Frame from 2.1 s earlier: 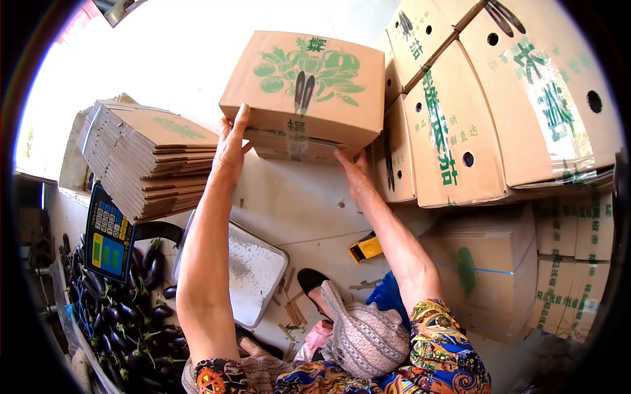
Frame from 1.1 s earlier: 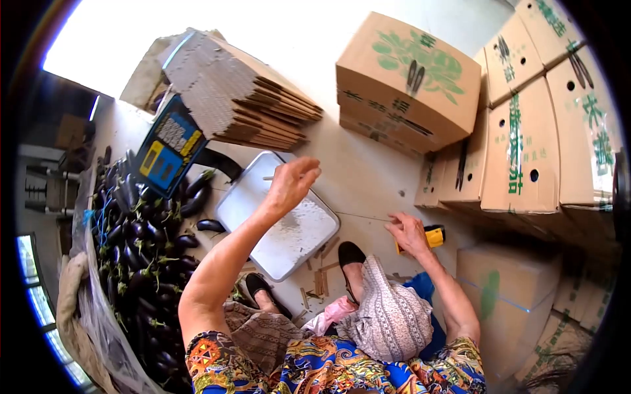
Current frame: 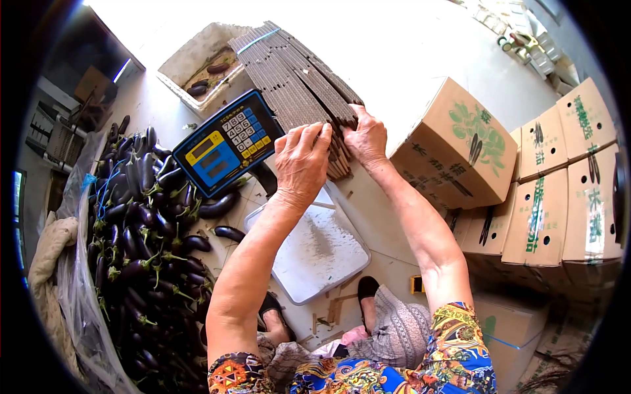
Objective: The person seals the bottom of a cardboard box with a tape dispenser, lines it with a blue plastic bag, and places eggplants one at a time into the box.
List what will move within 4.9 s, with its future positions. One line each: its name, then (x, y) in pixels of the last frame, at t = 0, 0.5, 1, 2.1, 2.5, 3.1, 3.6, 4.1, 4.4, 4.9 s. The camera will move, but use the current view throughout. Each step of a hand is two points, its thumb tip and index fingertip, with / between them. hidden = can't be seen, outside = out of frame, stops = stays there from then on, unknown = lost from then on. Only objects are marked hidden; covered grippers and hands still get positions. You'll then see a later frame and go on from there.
bunch of flattened cardboard boxes: (320, 79) (366, 151) (392, 185) (373, 112) (256, 84) stops
foldable cardboard box: hidden hidden hidden (367, 118) (245, 79) (242, 110) (315, 350) (285, 366) (297, 343) (301, 347)
left hand: (323, 152)/(328, 126) (322, 151)/(326, 126) (306, 206)/(303, 188) (202, 215)/(210, 173) (179, 116)/(168, 115) (143, 179)/(142, 167) (131, 281)/(141, 238) (166, 290)/(166, 224) (220, 270)/(184, 220) (187, 305)/(170, 271)
right hand: (348, 126)/(351, 108) (391, 217)/(401, 165) (435, 261)/(448, 228) (552, 216)/(539, 184) (352, 88)/(360, 76) (400, 100)/(391, 95) outside/(449, 386) outside/(348, 382) (344, 384)/(333, 352) (364, 331)/(366, 322)

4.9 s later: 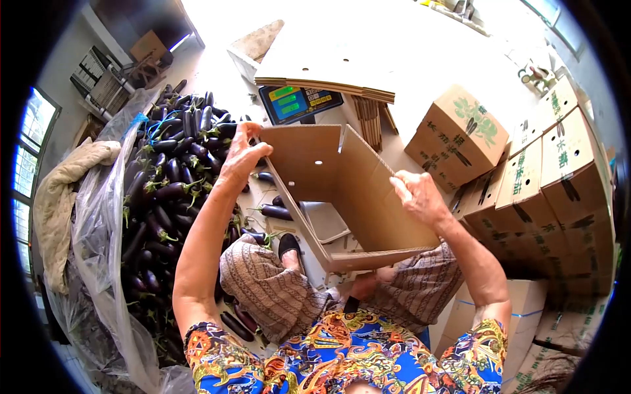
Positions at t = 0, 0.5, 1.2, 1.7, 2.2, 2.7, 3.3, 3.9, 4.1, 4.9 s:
foldable cardboard box: (345, 197) (353, 189) (352, 181) (351, 173) (353, 166) (348, 180) (345, 183) (351, 188) stops
yellow tape dispenser: (444, 253) (444, 253) (444, 253) (444, 253) (444, 253) (444, 253) (444, 253) (444, 253) (444, 253) (446, 232)
left hand: (271, 146)/(261, 130) (283, 188)/(267, 183) (327, 184)/(308, 190) (313, 152)/(317, 165) (303, 130)/(286, 114) (286, 133)/(291, 139) (305, 133)/(303, 130) (307, 136)/(305, 136) stops
right hand: (393, 183)/(394, 184) (357, 140)/(364, 141) (402, 138)/(403, 130) (346, 193)/(331, 166) (349, 176)/(335, 157) (384, 156)/(391, 140) (375, 182)/(368, 158) (418, 164)/(420, 148) (442, 228)/(441, 220) (449, 242)/(453, 237)

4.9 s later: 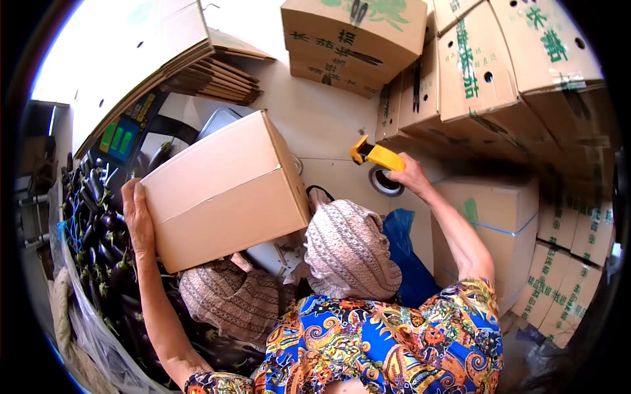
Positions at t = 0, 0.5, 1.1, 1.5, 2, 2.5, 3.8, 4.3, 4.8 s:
foldable cardboard box: (222, 192) (221, 189) (208, 199) (206, 206) stops
yellow tape dispenser: (381, 164) (288, 132) (129, 238) (126, 245) (123, 246) (126, 242) (114, 255) (130, 241) (122, 243)
left hand: (137, 184)/(141, 181) (135, 188)/(137, 182) (127, 196)/(123, 189) (122, 228)/(137, 221) (123, 223)/(138, 223) (116, 221)/(134, 213) (128, 225)/(136, 226) (124, 246)/(128, 249) (124, 236)/(127, 236)
right hand: (390, 176)/(394, 163) (332, 166)/(326, 106) (188, 222)/(161, 185) (185, 226)/(158, 190) (182, 230)/(153, 194) (184, 227)/(156, 191) (169, 248)/(135, 199) (187, 227)/(152, 190) (169, 232)/(146, 191)

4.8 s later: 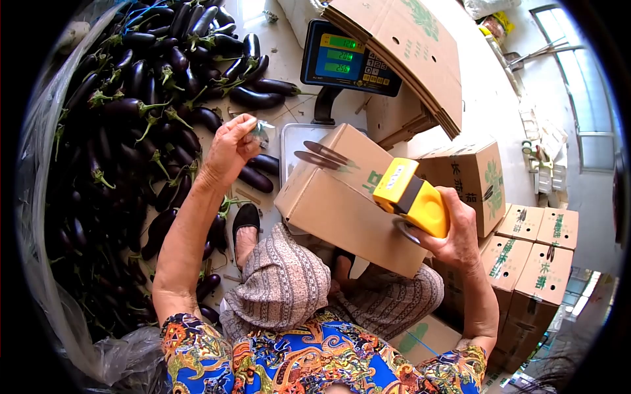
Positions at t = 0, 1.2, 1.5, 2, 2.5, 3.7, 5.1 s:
foldable cardboard box: (350, 200) (350, 200) (350, 200) (350, 200) (350, 200) (346, 198) (363, 213)
yellow tape dispenser: (411, 201) (454, 199) (455, 204) (445, 198) (451, 201) (411, 208) (418, 214)
left hand: (253, 119)/(257, 124) (326, 129)/(332, 135) (330, 128)/(334, 133) (288, 106)/(292, 112) (311, 113)/(315, 116) (298, 150)/(294, 155) (371, 152)/(363, 115)
right hand: (410, 227)/(431, 191) (448, 216)/(460, 189) (440, 212)/(455, 189) (432, 217)/(451, 189) (433, 216)/(453, 190) (413, 228)/(429, 198) (418, 234)/(434, 199)

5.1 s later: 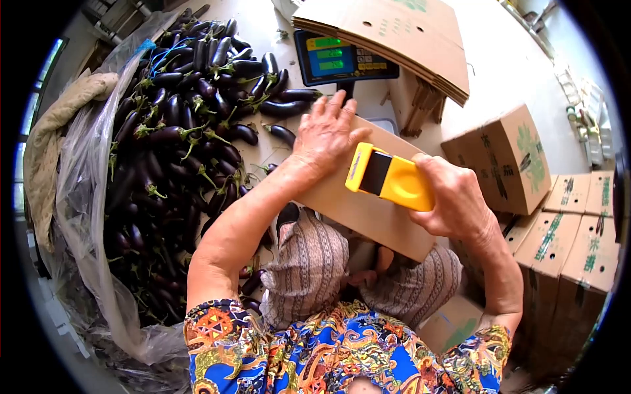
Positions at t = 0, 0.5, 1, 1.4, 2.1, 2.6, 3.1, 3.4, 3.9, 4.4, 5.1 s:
foldable cardboard box: (365, 192) (389, 192) (398, 192) (402, 190) (407, 194) (420, 193) (436, 200) (406, 183) (374, 179) (372, 174) (371, 173)
yellow tape dispenser: (390, 178) (459, 233) (446, 234) (442, 242) (430, 246) (387, 221) (398, 246) stops
left hand: (363, 132)/(350, 101) (364, 130)/(354, 105) (363, 128)/(355, 105) (364, 126)/(357, 103) (361, 124)/(356, 101) (358, 123)/(356, 101) (368, 121)/(353, 99) (354, 119)/(344, 95) (416, 158)/(422, 130) (376, 128)/(379, 110) (338, 105)/(320, 86)
right hand: (414, 205)/(419, 163) (475, 255)/(490, 228) (465, 249)/(479, 225) (469, 253)/(481, 226) (443, 253)/(454, 240) (418, 225)/(419, 216) (457, 190)/(457, 175) (443, 178)/(440, 161) (431, 173)/(445, 151) (438, 171)/(446, 149) (448, 169)/(456, 146)

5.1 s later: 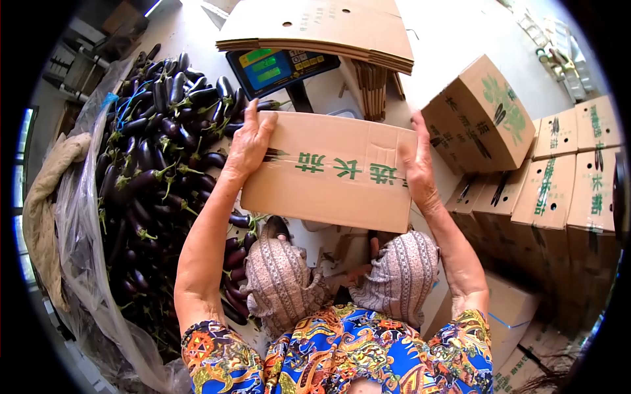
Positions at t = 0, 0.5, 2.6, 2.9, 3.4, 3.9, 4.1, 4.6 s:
foldable cardboard box: (327, 169) (302, 167) (329, 193) (332, 200) (365, 214) stops
blue plastic bag: (441, 287) (441, 287) (441, 287) (441, 287) (441, 287) (454, 326) (468, 331) (485, 332)
left hand: (272, 113)/(256, 99) (224, 128)/(232, 132) (281, 185)/(298, 178) (258, 188)/(265, 189) (232, 159)/(237, 152) (281, 187)/(278, 176) (344, 202)/(340, 183) (466, 329)/(496, 307)
right hand: (403, 143)/(409, 117) (380, 163)/(363, 164) (362, 183)/(367, 172) (418, 254)/(417, 245) (427, 308)/(430, 306) (430, 313)/(430, 313) (449, 315)/(447, 316) (501, 336)/(498, 335)

